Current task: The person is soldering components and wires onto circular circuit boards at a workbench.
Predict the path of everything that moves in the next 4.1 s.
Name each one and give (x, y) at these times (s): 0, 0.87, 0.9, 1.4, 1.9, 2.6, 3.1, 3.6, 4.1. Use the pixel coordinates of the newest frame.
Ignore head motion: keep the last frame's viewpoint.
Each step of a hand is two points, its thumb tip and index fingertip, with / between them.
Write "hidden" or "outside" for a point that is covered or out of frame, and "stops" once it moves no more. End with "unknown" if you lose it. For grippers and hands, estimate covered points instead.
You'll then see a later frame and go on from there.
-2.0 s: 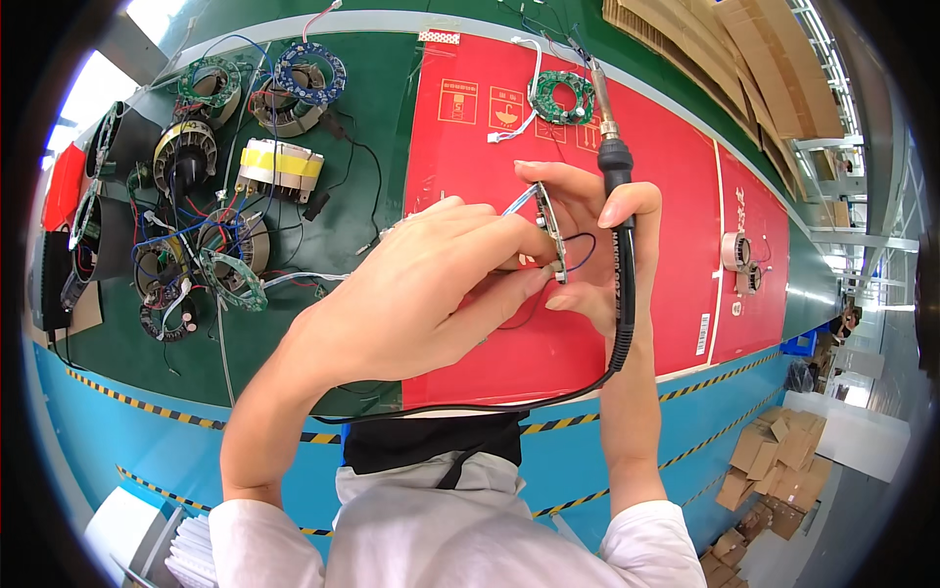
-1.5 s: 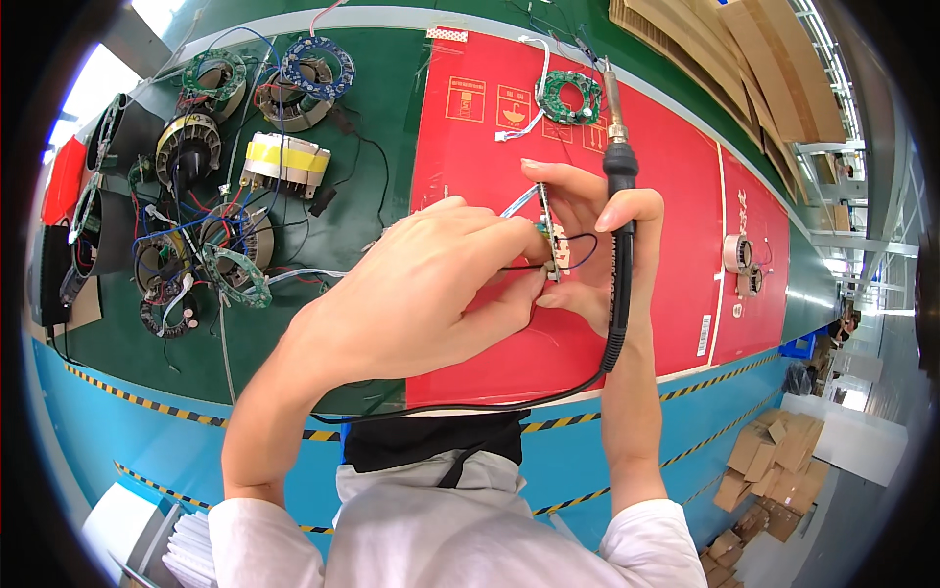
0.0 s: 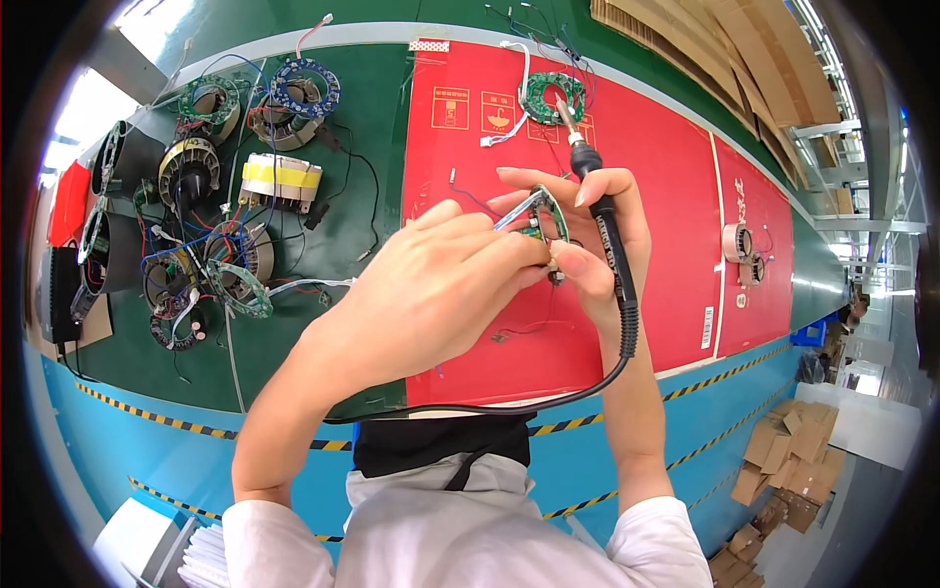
black soldering iron: (587, 165) (590, 164) (591, 164) (606, 171) (605, 172) (617, 162) (641, 165) (754, 246) (737, 216)
green ring circuit board with blue-white cable: (549, 228) (540, 229) (539, 228) (541, 232) (537, 232) (569, 215) (577, 202) (700, 218) (677, 207)
metal stator ring: hidden hidden hidden hidden hidden (458, 278) (464, 244) stops
left hand: (516, 283)/(529, 263) (501, 287)/(511, 268) (498, 287)/(508, 270) (496, 297)/(511, 276) (492, 299)/(510, 279) (475, 191)/(479, 189) (457, 155)/(445, 148) (491, 213)/(473, 199) (622, 261)/(641, 211)
right hand: (545, 236)/(582, 194) (520, 248)/(576, 200) (514, 252)/(572, 204) (513, 272)/(579, 215) (510, 280)/(576, 220) (565, 209)/(601, 184) (583, 187)/(613, 170) (705, 214)/(736, 223) (687, 220)/(710, 207)

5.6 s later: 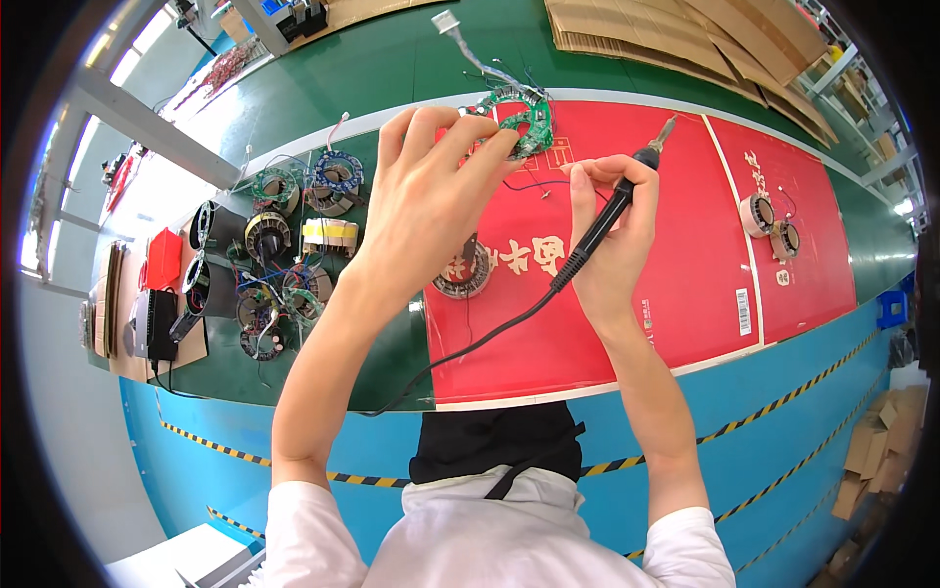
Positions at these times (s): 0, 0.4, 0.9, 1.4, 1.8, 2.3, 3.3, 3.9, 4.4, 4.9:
black soldering iron: (645, 162) (663, 167) (680, 162) (744, 347) (740, 408) (672, 329) (567, 290) (555, 290) (624, 285) (713, 346)
green ring circuit board with blue-white cable: (514, 121) (519, 76) (527, 127) stops
metal stator ring: (461, 266) (461, 266) (461, 266) (525, 266) (754, 239) (737, 240) stops
thin blue wire: (555, 182) (575, 173) (599, 162) stops
stator with yellow tape: (329, 237) (329, 237) (329, 237) (329, 237) (329, 237) (329, 237) (280, 265) (379, 304) (541, 327) (645, 336)
green ring circuit board with white cable: (301, 301) (301, 301) (301, 301) (301, 301) (301, 301) (301, 301) (210, 313) (283, 266) (452, 277) (569, 256)
blue ring circuit board wired to a stator: (338, 172) (338, 172) (338, 172) (338, 172) (338, 172) (338, 172) (338, 172) (338, 172) (338, 172) (382, 192)
left hand: (503, 170)/(505, 138) (526, 118)/(521, 98) (472, 265)/(476, 180) (518, 301)/(544, 229) (729, 249)/(731, 192) (514, 319)/(512, 307) (186, 297)/(231, 269) (224, 252)/(321, 239) (406, 260)/(451, 258) (399, 245)/(382, 209)
right hand: (577, 172)/(599, 166) (592, 169)/(611, 167) (639, 175)/(652, 154) (695, 370)/(718, 338) (707, 416)/(721, 401) (649, 351)/(652, 326) (544, 313)/(537, 294) (477, 372)/(524, 301) (546, 325)/(606, 283) (662, 353)/(709, 335)

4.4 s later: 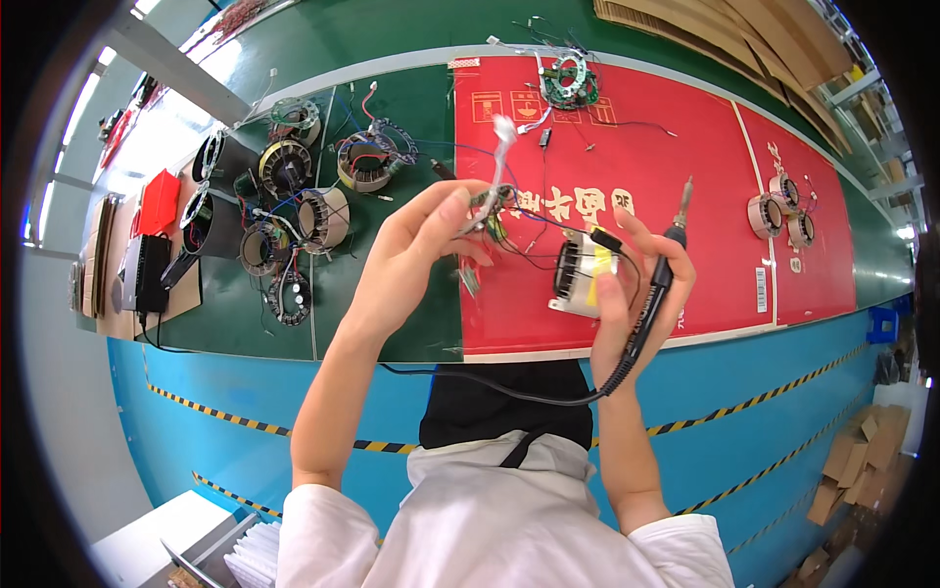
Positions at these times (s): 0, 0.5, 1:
black soldering iron: (674, 240) (751, 309) (695, 281)
stator with yellow tape: (586, 276) (684, 295) (616, 287)
green ring circuit board with white cable: (492, 218) (624, 204) (545, 241)
blue ring circuit board wired to a stator: (389, 143) (412, 128) (405, 117)
left hand: (452, 190)/(493, 197) (426, 185)/(411, 146) (332, 162)/(331, 144)
right hand: (593, 274)/(655, 236) (707, 311)/(745, 300) (608, 302)/(671, 279)

